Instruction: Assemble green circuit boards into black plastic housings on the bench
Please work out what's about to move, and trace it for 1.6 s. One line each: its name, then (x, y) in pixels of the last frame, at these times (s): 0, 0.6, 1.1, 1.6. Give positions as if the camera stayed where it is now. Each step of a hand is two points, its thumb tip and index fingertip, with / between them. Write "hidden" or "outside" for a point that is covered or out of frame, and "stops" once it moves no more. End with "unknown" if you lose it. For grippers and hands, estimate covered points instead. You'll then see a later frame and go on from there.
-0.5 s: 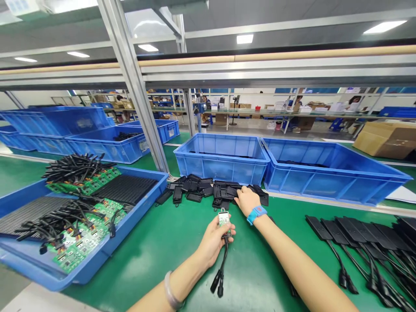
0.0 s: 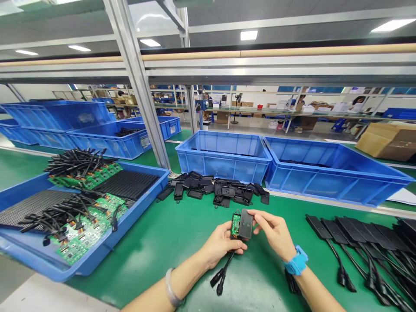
green circuit board in black housing base with cables: (237, 226) (241, 234) (241, 236) (262, 227)
black plastic housing cover: (246, 224) (242, 231) (242, 233) (261, 224)
left hand: (248, 244)/(246, 227) (252, 247)/(250, 236) (253, 248)/(251, 238) (250, 249)/(244, 220)
right hand: (253, 214)/(247, 212) (249, 223)/(247, 220) (247, 220)/(243, 230) (259, 229)/(265, 213)

